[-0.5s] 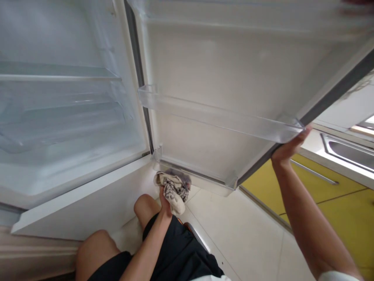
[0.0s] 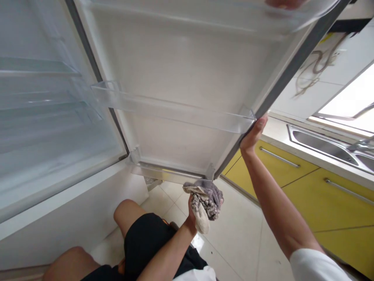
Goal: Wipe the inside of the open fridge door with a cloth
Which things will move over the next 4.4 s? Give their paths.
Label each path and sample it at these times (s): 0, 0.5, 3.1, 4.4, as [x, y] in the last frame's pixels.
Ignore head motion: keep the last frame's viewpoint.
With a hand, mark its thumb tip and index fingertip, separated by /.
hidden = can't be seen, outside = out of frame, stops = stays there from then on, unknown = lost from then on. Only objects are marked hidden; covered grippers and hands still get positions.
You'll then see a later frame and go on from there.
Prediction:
beige and brown patterned cloth: hidden [230, 197] [198, 176] [195, 168]
white fridge door with clear shelves: hidden [179, 78] [189, 79] [191, 78]

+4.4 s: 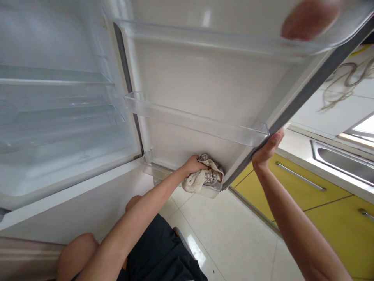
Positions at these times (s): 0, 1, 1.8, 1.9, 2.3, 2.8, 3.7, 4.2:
beige and brown patterned cloth: [204, 176] [158, 140] [218, 156] [213, 157] [166, 154] [158, 141] [153, 156] [215, 183]
white fridge door with clear shelves: [207, 90] [217, 89] [216, 90] [216, 91] [215, 91] [219, 91] [217, 87] [211, 84]
left hand: [208, 171]/[209, 166] [148, 136]/[144, 134] [228, 168]/[233, 152] [219, 168]/[227, 158] [169, 161]/[179, 156] [151, 147]/[161, 137] [150, 162]/[154, 152] [219, 190]/[226, 184]

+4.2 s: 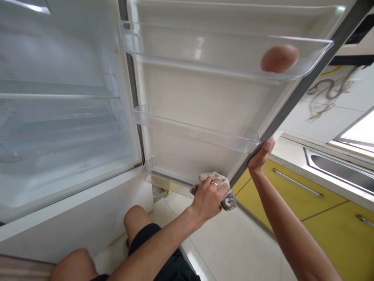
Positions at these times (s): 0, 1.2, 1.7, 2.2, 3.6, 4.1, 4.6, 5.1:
beige and brown patterned cloth: [215, 190] [166, 167] [154, 164] [141, 172] [212, 158] [139, 144] [101, 123] [196, 148]
white fridge door with clear shelves: [207, 98] [212, 102] [213, 104] [215, 107] [209, 107] [211, 109] [214, 110] [209, 115]
left hand: [219, 197]/[225, 190] [163, 163]/[168, 162] [144, 166]/[148, 154] [133, 167]/[125, 165] [174, 182]/[177, 177] unknown

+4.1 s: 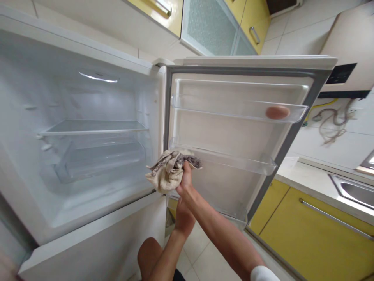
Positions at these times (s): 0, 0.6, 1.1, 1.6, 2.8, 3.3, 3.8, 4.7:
beige and brown patterned cloth: [171, 169] [150, 153] [223, 174] hidden [181, 154] [225, 166] [214, 154] [195, 135]
white fridge door with clear shelves: [226, 137] [229, 138] [225, 143] [219, 139] [228, 143] [228, 141] [225, 143] [224, 149]
right hand: [181, 160]/[175, 162] [157, 158]/[145, 148] [230, 164]/[214, 150] unknown

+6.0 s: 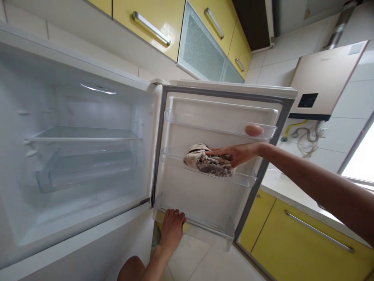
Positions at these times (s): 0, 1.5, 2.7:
beige and brown patterned cloth: [209, 161] [206, 152] [222, 160]
white fridge door with clear shelves: [213, 158] [211, 158] [219, 164]
left hand: [182, 218]/[183, 220] [182, 218]/[184, 220] [189, 216]/[190, 205]
right hand: [231, 167]/[207, 153] [213, 151]/[200, 144] [229, 166]/[224, 160]

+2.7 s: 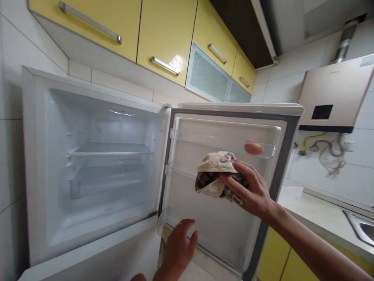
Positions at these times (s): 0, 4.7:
beige and brown patterned cloth: [220, 176] [276, 108]
left hand: [194, 232]/[195, 221] [267, 105]/[273, 103]
right hand: [229, 182]/[219, 177] [287, 135]/[288, 130]

